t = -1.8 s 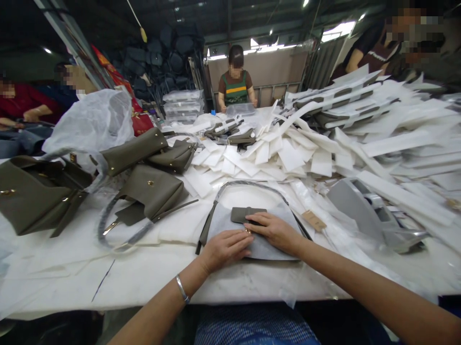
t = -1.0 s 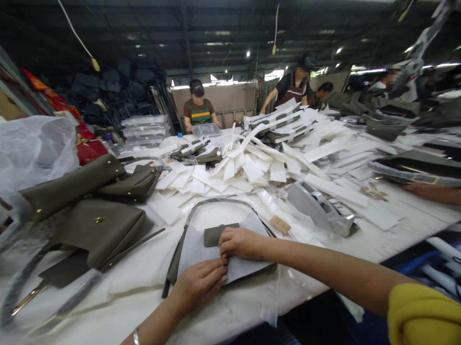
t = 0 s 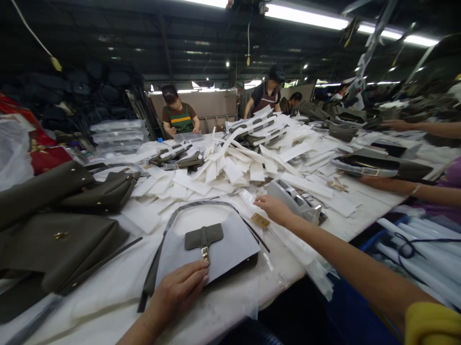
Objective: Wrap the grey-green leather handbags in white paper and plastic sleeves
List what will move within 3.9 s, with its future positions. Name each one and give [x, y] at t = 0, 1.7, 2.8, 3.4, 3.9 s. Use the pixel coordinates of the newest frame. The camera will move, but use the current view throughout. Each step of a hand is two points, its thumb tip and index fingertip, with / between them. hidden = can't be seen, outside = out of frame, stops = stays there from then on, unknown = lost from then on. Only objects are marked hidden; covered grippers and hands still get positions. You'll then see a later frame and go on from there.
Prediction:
flat white foam strip: hidden [276, 164] [203, 254] [205, 256] [210, 250]
left hand: [203, 279]/[209, 273] [201, 277]/[208, 270] [202, 284]/[207, 278] [220, 282]/[213, 249] [216, 281]/[214, 251]
right hand: [266, 207]/[255, 207] [290, 172]/[286, 159] [218, 267]/[202, 262] [218, 268]/[209, 260] [258, 252]/[260, 252]

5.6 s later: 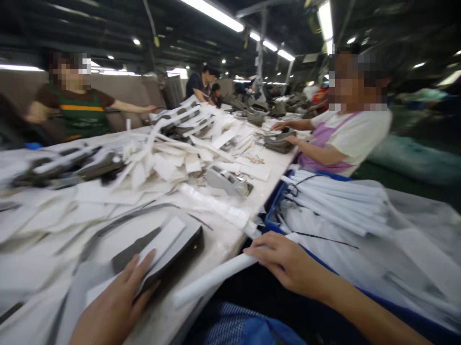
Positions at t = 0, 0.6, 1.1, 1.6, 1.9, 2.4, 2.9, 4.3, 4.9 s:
grey-green leather handbag with white paper cover: [137, 268] [135, 274] [145, 263] [140, 267] [139, 266] [142, 266] [131, 268] [90, 269] [90, 265]
flat white foam strip: [140, 261] [144, 258] [149, 254] [145, 261] [145, 258] [145, 261] [124, 265] [45, 294] [49, 282]
rolled white foam tube: [218, 276] [175, 259] [193, 241] hidden hidden hidden [179, 241] [118, 238] [115, 234]
left hand: [147, 279]/[149, 252] [150, 296]/[149, 253] [152, 291]/[153, 256] [153, 283]/[156, 258] [175, 265]/[169, 245] [173, 267]/[170, 244] [154, 270]/[152, 245] [113, 267]/[74, 252] [110, 268]/[64, 254]
right hand: [264, 260]/[245, 254] [165, 277]/[157, 278] [201, 246]/[191, 247] [186, 250]/[165, 252] [188, 248]/[171, 248] [203, 244]/[203, 229] [197, 230]/[193, 218] [195, 245]/[182, 243] [166, 239]/[169, 247]

